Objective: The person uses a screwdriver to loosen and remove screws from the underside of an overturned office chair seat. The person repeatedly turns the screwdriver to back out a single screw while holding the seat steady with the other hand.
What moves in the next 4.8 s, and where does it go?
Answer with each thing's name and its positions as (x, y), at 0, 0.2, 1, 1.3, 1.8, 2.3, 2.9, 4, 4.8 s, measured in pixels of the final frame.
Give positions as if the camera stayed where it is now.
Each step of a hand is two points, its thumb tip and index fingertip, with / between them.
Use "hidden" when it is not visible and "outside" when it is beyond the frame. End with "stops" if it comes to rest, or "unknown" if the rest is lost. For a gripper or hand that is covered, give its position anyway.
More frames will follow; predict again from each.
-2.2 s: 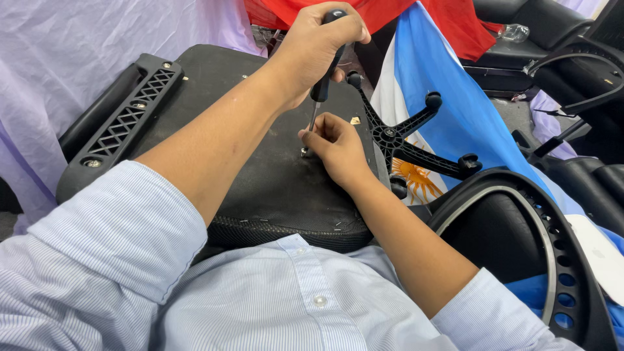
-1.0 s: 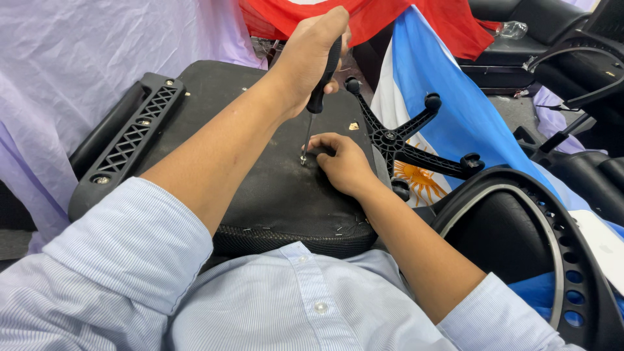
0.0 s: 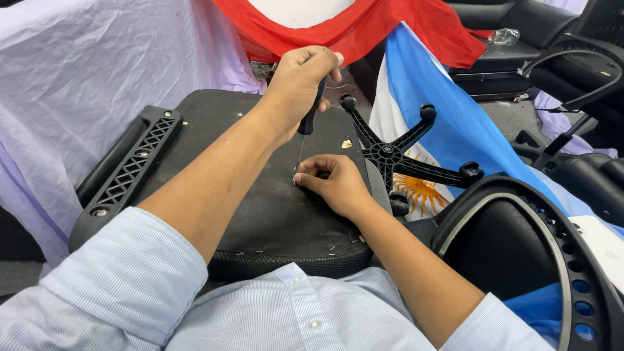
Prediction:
black-handled screwdriver: (307, 120) (312, 121) (320, 127) (320, 128) (323, 129) (314, 124) (311, 123) stops
left hand: (338, 53)/(329, 82) (348, 51)/(329, 87) (354, 62)/(342, 83) (349, 55)/(347, 89) (365, 70)/(347, 93) (349, 57)/(331, 90) (339, 51)/(325, 88) (309, 42)/(319, 82) (330, 51)/(333, 79)
right hand: (296, 178)/(298, 177) (295, 181)/(301, 179) (297, 181)/(302, 184) (295, 185)/(307, 186) (295, 185)/(306, 185) (294, 183)/(312, 191) (293, 177)/(309, 187) (289, 177)/(309, 176) (288, 174)/(305, 154)

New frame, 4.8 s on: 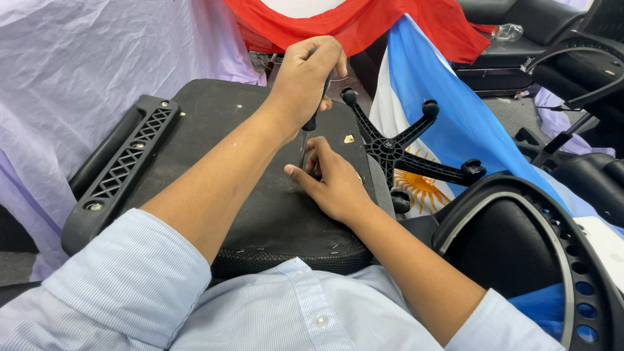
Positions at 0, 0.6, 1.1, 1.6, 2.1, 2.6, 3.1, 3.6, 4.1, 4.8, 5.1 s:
black-handled screwdriver: (310, 117) (312, 117) (312, 114) (314, 112) (303, 110) (309, 114) (316, 112) (308, 109) (303, 110) (298, 112) (306, 112)
left hand: (336, 45)/(338, 75) (350, 43)/(335, 77) (341, 42)/(330, 80) (322, 69)/(323, 63) (303, 112)/(288, 67) (252, 89)/(261, 125) (262, 93)/(264, 132) (257, 127)/(263, 126) (256, 130)/(266, 132) (256, 128)/(261, 132) (256, 131)/(260, 130)
right hand: (289, 172)/(306, 152) (304, 139)/(343, 92) (336, 77)/(348, 39) (348, 49)/(324, 42) (323, 36)/(297, 72) (328, 36)/(321, 44) (344, 25)/(332, 48) (327, 26)/(320, 41) (323, 25)/(299, 52) (314, 27)/(289, 55) (328, 24)/(305, 52)

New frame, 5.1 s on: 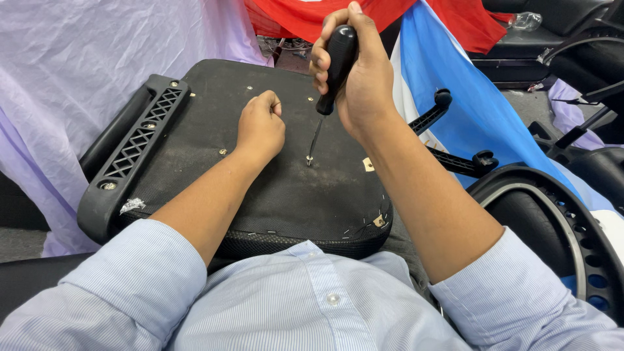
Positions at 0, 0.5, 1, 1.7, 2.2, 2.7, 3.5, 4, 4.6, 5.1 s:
black-handled screwdriver: (328, 98) (325, 96) (330, 98) (322, 97) (325, 101) (332, 101) (333, 99) (346, 98) (342, 99) (340, 99)
left hand: (269, 118)/(273, 117) (268, 115)/(274, 114) (274, 120)/(277, 122) (269, 114)/(273, 112) (280, 119)/(281, 125) (307, 153)/(319, 154) (309, 160)/(319, 157) (308, 161)/(318, 158) (300, 159)/(312, 155) (286, 132)/(285, 128)
right hand: (356, 6)/(329, 35) (350, 17)/(332, 30) (360, 18)/(336, 40) (350, 13)/(325, 29) (347, 22)/(337, 37) (350, 20)/(348, 47) (351, 18)/(347, 35) (379, 22)/(371, 35) (374, 20)/(363, 36) (371, 12)/(363, 37)

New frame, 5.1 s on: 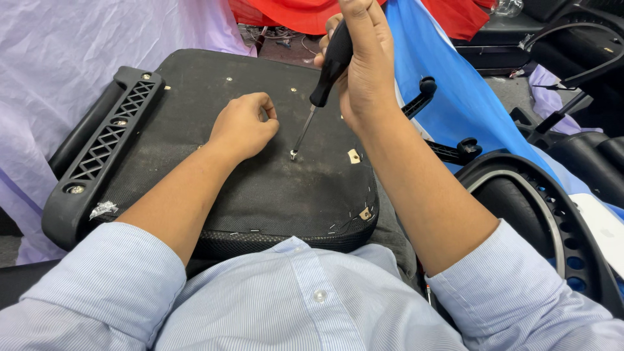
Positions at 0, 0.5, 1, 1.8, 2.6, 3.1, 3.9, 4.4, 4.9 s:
black-handled screwdriver: (323, 90) (312, 89) (314, 90) (312, 88) (299, 89) (300, 90) (308, 85) (313, 88) (305, 87)
left hand: (270, 126)/(268, 122) (271, 127)/(268, 125) (270, 128)/(267, 126) (258, 124)/(265, 124) (265, 127)/(266, 127) (265, 129)/(265, 131) (262, 132)/(265, 135) (259, 124)/(261, 125) (253, 119)/(257, 121)
right hand: outside/(345, 24) outside/(307, 22) outside/(324, 23) outside/(321, 20) outside/(288, 14) outside/(298, 19) outside/(309, 17) outside/(321, 14) outside/(300, 18)

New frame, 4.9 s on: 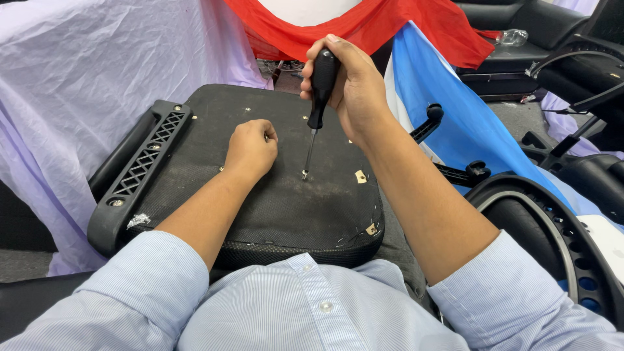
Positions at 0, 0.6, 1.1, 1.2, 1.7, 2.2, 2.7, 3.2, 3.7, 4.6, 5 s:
left hand: (269, 140)/(273, 143) (264, 132)/(269, 137) (265, 131)/(272, 137) (266, 128)/(273, 133) (271, 134)/(271, 136) (270, 132)/(275, 134) (271, 134)/(274, 138) (271, 134)/(273, 141) (273, 136)/(276, 140) (273, 133)/(276, 136) (281, 126)/(276, 131)
right hand: (333, 35)/(312, 55) (333, 36)/(320, 55) (342, 40)/(327, 60) (348, 41)/(336, 58) (344, 36)/(319, 57) (332, 35)/(325, 55) (340, 31)/(318, 52) (320, 38)/(305, 55) (336, 31)/(311, 54) (350, 33)/(329, 45) (338, 32)/(321, 46)

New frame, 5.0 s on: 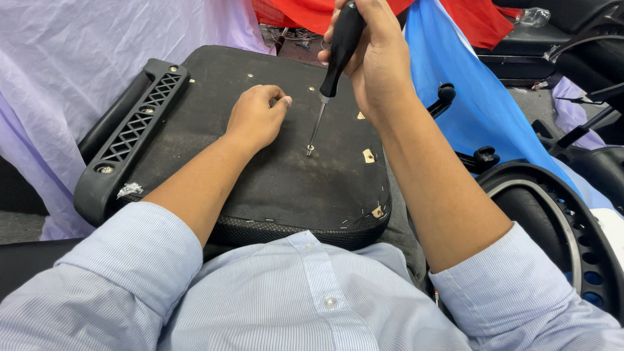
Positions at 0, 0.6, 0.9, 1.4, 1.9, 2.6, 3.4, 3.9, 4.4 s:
black-handled screwdriver: (331, 80) (332, 81) (326, 81) (334, 81) (334, 77) (333, 79) (351, 81) (349, 80) (342, 79)
left hand: (288, 99)/(282, 104) (288, 99)/(284, 110) (288, 99)/(284, 111) (288, 101)/(283, 111) (288, 102)/(282, 109) (289, 103)/(282, 108) (314, 136)/(318, 134) (311, 141)/(315, 140) (310, 136)/(318, 135)
right hand: outside/(343, 4) outside/(344, 16) outside/(328, 15) outside/(346, 6) outside/(347, 8) outside/(342, 13) outside/(380, 13) outside/(380, 9) outside/(359, 7)

